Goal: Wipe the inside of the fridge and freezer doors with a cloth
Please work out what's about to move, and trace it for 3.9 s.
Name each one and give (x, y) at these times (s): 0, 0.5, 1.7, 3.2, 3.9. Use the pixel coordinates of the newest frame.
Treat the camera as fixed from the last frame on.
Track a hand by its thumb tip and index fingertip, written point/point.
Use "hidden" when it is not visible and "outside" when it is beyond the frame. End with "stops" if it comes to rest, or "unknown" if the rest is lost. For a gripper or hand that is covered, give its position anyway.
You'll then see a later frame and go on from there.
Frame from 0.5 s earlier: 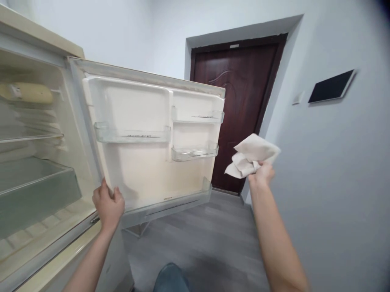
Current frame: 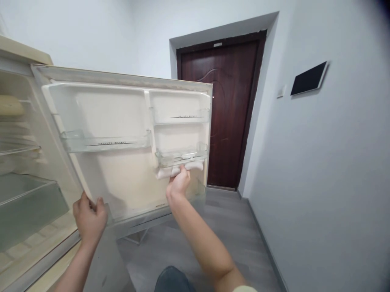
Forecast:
white cleaning cloth: (179, 170) (178, 183) (171, 152) (194, 193) (126, 164)
left hand: (103, 198)/(97, 192) (103, 199)/(97, 191) (102, 200)/(91, 189) stops
right hand: (181, 166)/(181, 157) (179, 183)/(177, 175) (165, 155)/(157, 153) (195, 181)/(194, 183) (109, 172)/(114, 156)

